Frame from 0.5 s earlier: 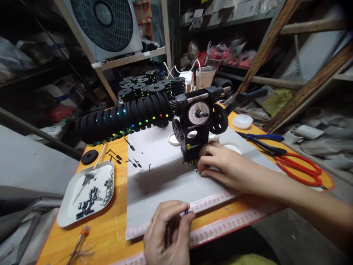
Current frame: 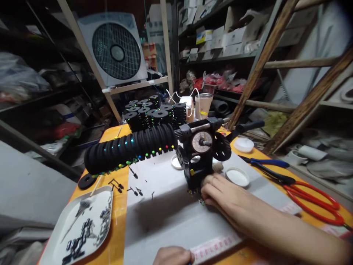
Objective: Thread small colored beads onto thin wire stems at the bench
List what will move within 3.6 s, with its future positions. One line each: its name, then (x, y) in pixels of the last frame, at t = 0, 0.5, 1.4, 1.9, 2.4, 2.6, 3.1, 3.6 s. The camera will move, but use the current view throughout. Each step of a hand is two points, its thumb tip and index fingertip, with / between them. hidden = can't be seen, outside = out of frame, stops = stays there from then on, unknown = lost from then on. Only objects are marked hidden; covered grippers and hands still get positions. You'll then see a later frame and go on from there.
right hand: (210, 195)/(208, 205) (198, 240)/(202, 244) unknown

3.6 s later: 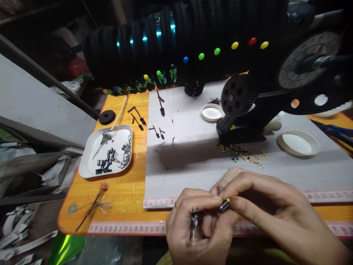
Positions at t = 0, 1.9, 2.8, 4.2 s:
bunch of wire stems with black beads: (194, 221) hidden outside outside
small black and blue sleeve: (223, 206) hidden (113, 260) outside
right hand: (224, 198)/(223, 207) (231, 175)/(209, 169) (159, 192)/(159, 193) outside/(155, 260)

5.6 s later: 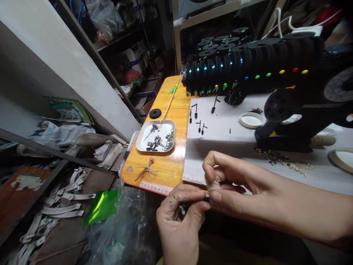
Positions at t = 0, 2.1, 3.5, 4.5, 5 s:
bunch of wire stems with black beads: (181, 212) (176, 210) (176, 206) hidden hidden
small black and blue sleeve: (207, 199) (203, 194) hidden hidden hidden
left hand: (205, 199)/(204, 198) (204, 193)/(196, 198) (194, 198)/(184, 193) unknown
right hand: (205, 188)/(215, 190) (215, 205)/(210, 194) (215, 212)/(196, 214) unknown

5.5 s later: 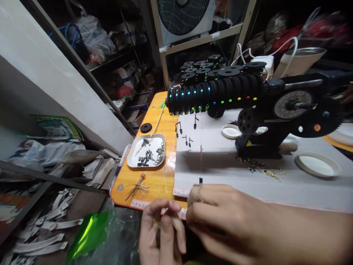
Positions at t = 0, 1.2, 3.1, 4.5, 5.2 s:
orange-tipped wire bunch: (137, 185) (137, 185) (137, 185) (142, 187) (183, 200)
small black and blue sleeve: (201, 180) (196, 134) stops
left hand: (170, 208)/(170, 202) (178, 205)/(181, 216) (169, 208)/(170, 206) (144, 183)/(135, 171) (190, 194)/(185, 201)
right hand: (196, 220)/(195, 233) (189, 203)/(182, 207) (221, 117)/(209, 120) (206, 206)/(192, 209) (191, 195)/(192, 205)

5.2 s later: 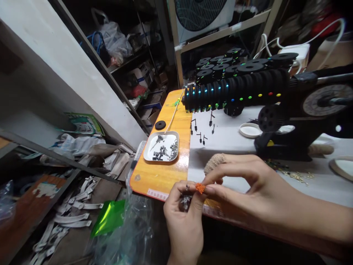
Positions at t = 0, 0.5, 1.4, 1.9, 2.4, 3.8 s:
orange-tipped wire bunch: (197, 189) (183, 196) (179, 201) (151, 178) (159, 187) (159, 187)
left hand: (204, 185)/(199, 192) (191, 193)/(192, 198) (187, 196)/(192, 201) (156, 179)/(151, 173) (135, 167)/(136, 170) (189, 190)/(192, 200)
right hand: (206, 185)/(206, 194) (207, 189)/(203, 195) (210, 189)/(211, 201) (213, 176)/(216, 189) (207, 178)/(208, 186) (207, 187)/(203, 188)

